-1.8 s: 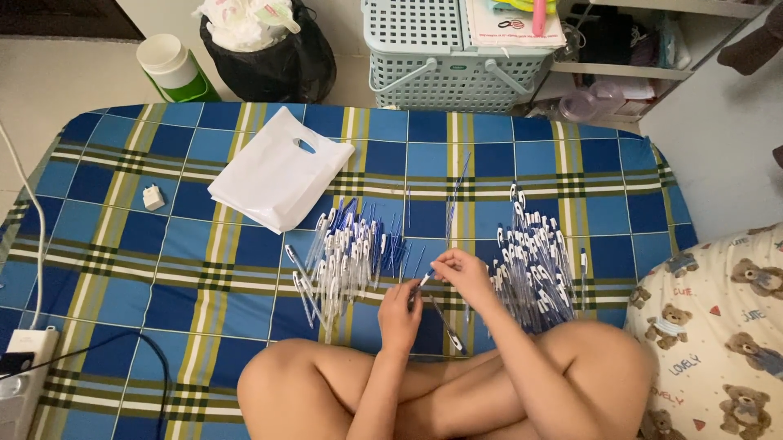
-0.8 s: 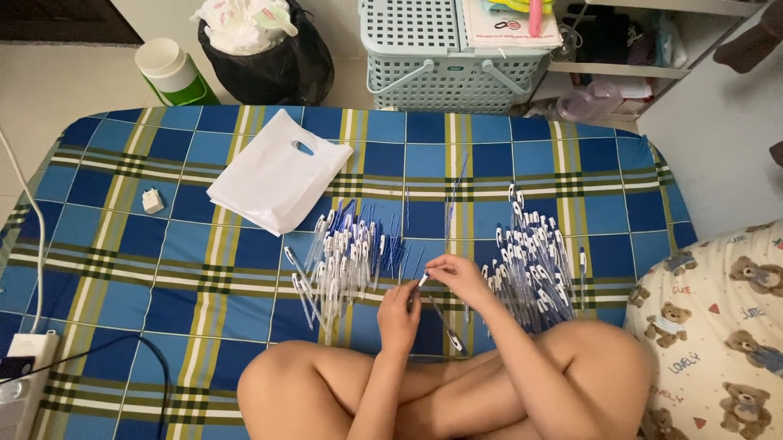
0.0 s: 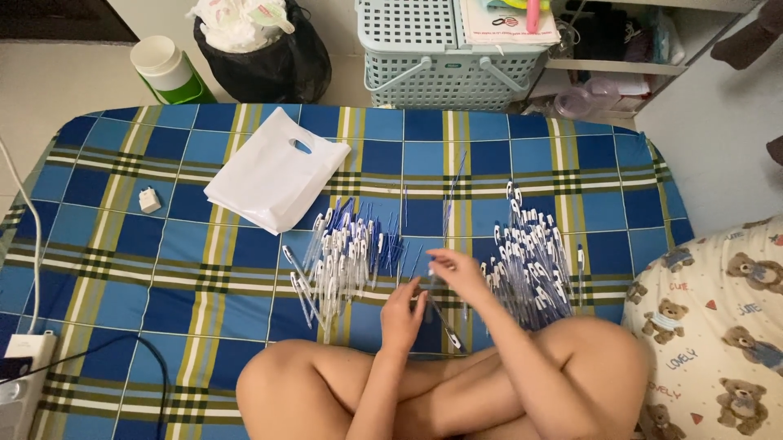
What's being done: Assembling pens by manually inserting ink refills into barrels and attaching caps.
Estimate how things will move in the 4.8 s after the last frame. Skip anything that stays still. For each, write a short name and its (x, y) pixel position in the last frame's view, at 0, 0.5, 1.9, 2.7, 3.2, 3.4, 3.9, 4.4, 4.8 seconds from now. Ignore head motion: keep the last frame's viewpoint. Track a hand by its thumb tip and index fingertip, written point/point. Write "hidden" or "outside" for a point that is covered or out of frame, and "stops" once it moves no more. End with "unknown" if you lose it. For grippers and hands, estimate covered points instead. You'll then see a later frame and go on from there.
clear pen barrel with white clip: hidden hidden (399, 273) (405, 277) (392, 272) (377, 271) (378, 271) (404, 276) (410, 278)
left hand: (423, 291)/(418, 279) (388, 277)/(387, 266) (397, 286)/(397, 272) (400, 288)/(401, 276) (395, 281)/(394, 271) (382, 276)/(383, 266) (383, 275)/(383, 267) (403, 281)/(404, 270) (407, 284)/(411, 271)
right hand: (430, 266)/(425, 253) (493, 248)/(496, 234) (441, 241)/(442, 240) (436, 240)/(434, 243) (406, 249)/(409, 246) (402, 255)/(399, 254) (394, 264)/(393, 262) (430, 257)/(432, 254) (432, 250)/(430, 251)

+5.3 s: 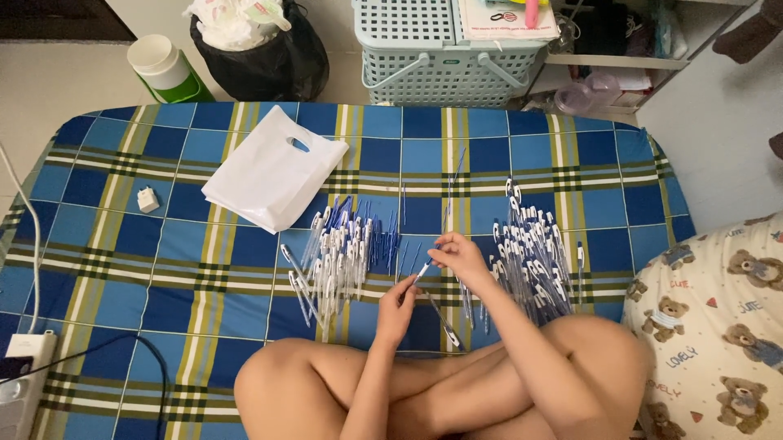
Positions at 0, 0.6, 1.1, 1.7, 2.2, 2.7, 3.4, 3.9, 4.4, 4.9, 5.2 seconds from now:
clear pen barrel with white clip: hidden hidden hidden hidden hidden (362, 259) (395, 260) (396, 269) (395, 271) stops
thin blue ink refill: (403, 203) (403, 203) (403, 203) (403, 203) (403, 203) (403, 197) (438, 240) (434, 256) (432, 255) stops
left hand: (411, 284)/(418, 274) (410, 286)/(415, 275) (409, 285)/(414, 275) (390, 280)/(388, 264) (357, 274)/(348, 261) (363, 267)/(358, 258) (393, 263)/(393, 260) (397, 269)/(397, 268) (405, 272)/(405, 271) (409, 273)/(408, 272) (413, 274)/(412, 273)
right hand: (428, 251)/(433, 242) (424, 257)/(426, 254) (422, 261)/(420, 258) (473, 237)/(470, 227) (478, 222)/(483, 217) (404, 209)/(407, 207) (442, 251)/(441, 248) (433, 259)/(433, 254) (426, 257)/(428, 251) (426, 255)/(428, 250) (413, 265)/(417, 263)

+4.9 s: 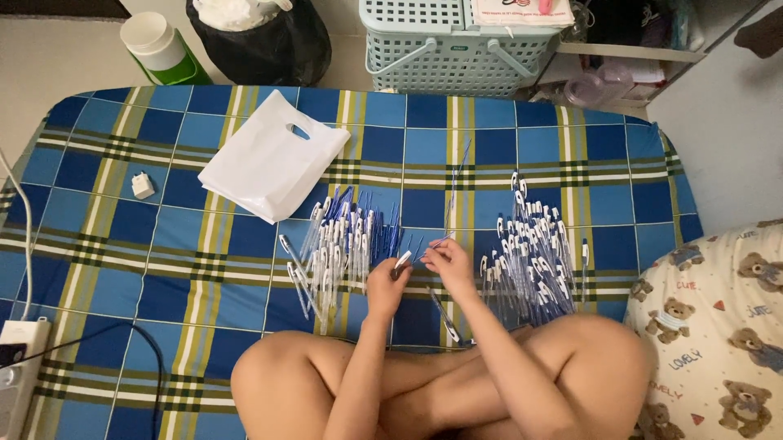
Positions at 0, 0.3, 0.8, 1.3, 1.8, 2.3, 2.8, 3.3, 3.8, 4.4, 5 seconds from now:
clear pen barrel with white clip: (398, 266) (401, 268) (407, 266) (410, 266) (376, 254) (379, 254) (402, 264) (405, 268) (410, 269) (407, 268) (477, 243)
left hand: (410, 268)/(409, 266) (414, 269)/(413, 267) (412, 264)/(416, 257) (413, 265)/(418, 261) (383, 250)/(387, 242) (385, 251)/(381, 244) (406, 263)/(407, 255) (410, 266)/(412, 260) (411, 268)/(415, 265) (410, 266)/(413, 262) (392, 262)/(388, 253)
right hand: (428, 250)/(430, 245) (414, 260)/(418, 257) (435, 242)/(447, 227) (425, 249)/(452, 219) (406, 232)/(405, 232) (399, 236)/(404, 241) (423, 238)/(419, 226) (422, 244)/(419, 237) (424, 243)/(418, 237) (414, 252)/(409, 248) (467, 225)/(469, 219)

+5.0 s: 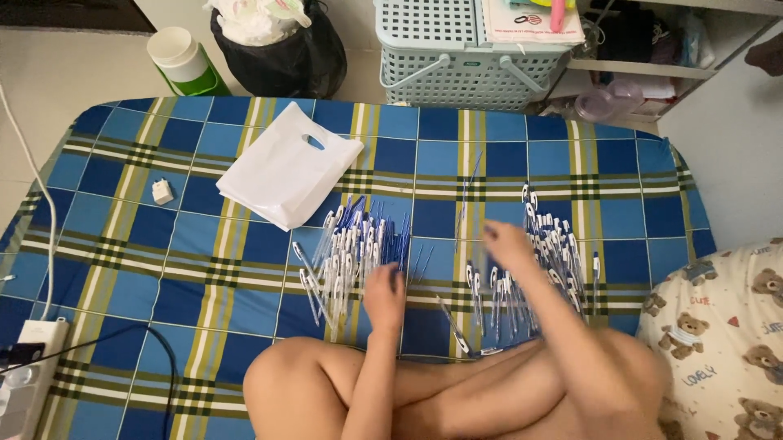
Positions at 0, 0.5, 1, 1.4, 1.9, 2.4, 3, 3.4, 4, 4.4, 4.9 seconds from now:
clear pen barrel with white clip: hidden hidden (380, 260) (407, 272) (392, 270) (415, 279) (425, 280) stops
left hand: (401, 272)/(397, 263) (376, 274)/(369, 263) (380, 269)/(378, 261) (404, 275)/(403, 273) (402, 275)/(402, 269) (432, 287)/(429, 271) (428, 278)/(434, 268) stops
right hand: (476, 237)/(478, 231) (494, 234)/(498, 224) (409, 229)/(414, 230) (411, 247)/(420, 250) (442, 279)/(441, 275) (442, 256)/(439, 260) (458, 247)/(458, 248) (468, 239)/(469, 239) (462, 241)/(463, 242) (478, 240)/(479, 241) (466, 241)/(465, 240)

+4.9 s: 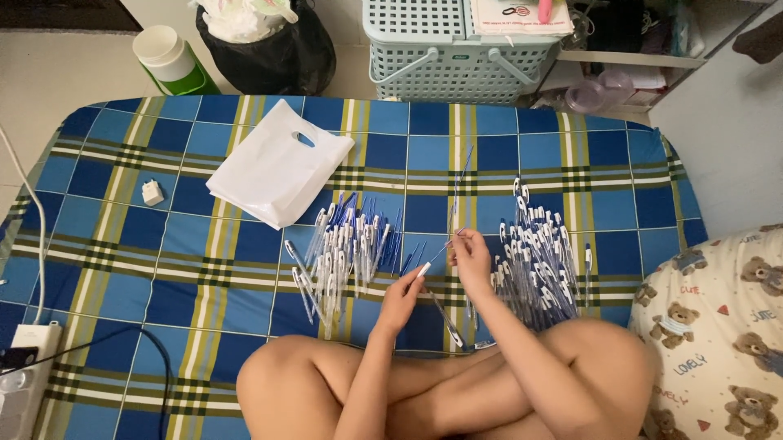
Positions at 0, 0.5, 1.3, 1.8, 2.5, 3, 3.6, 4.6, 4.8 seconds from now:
clear pen barrel with white clip: (417, 277) (418, 278) (384, 265) (414, 274) (423, 282) stops
small blue pen cap: hidden hidden hidden (447, 258) (436, 269) stops
left hand: (422, 276)/(427, 265) (418, 274)/(433, 273) (387, 263)/(391, 254) (417, 272)/(423, 264) (425, 281)/(433, 272) stops
right hand: (455, 234)/(456, 233) (436, 245)/(436, 244) (410, 268)/(402, 264) (454, 257)/(451, 252) (440, 259)/(437, 260) (437, 258)/(437, 256) (440, 257)/(439, 256) (435, 260)/(431, 256) (432, 265)/(433, 268)

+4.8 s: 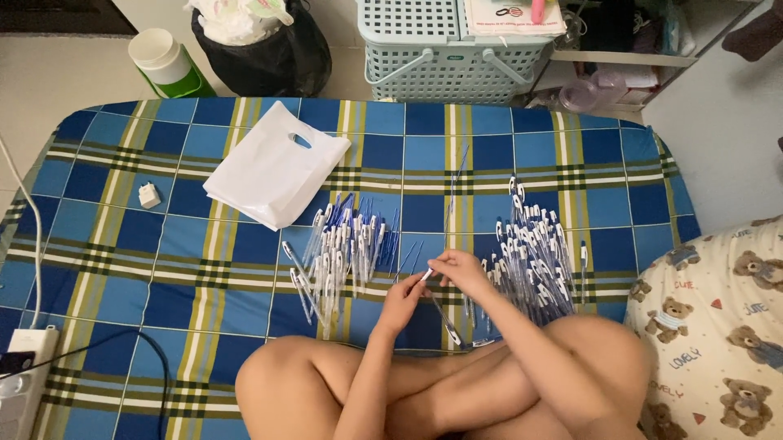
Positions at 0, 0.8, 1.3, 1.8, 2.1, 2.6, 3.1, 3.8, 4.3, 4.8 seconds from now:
clear pen barrel with white clip: (422, 281) (476, 254) hidden hidden hidden hidden hidden hidden hidden hidden
clear pen barrel with white clip: hidden hidden hidden (381, 262) (375, 262) (385, 265) (406, 273) (403, 266) (400, 266) (414, 274)
thin blue ink refill: hidden hidden hidden hidden hidden (409, 251) (431, 249) (416, 251) hidden hidden
left hand: (425, 280)/(431, 272) (396, 268)/(393, 257) (367, 269)/(363, 261) (384, 273)/(380, 265) (377, 270)/(376, 267) (383, 274)/(383, 271) (403, 281)/(403, 275) (401, 274)/(405, 268) (401, 269)/(401, 262) (409, 275)/(415, 269)
right hand: (430, 263)/(431, 266) (464, 247)/(465, 230) (463, 244)/(465, 232) (397, 230)/(396, 229) (398, 235)/(407, 243) (406, 238)/(414, 245) (441, 237)/(440, 239) (418, 251)/(416, 255) (434, 273)/(430, 270) (446, 255)/(442, 250)

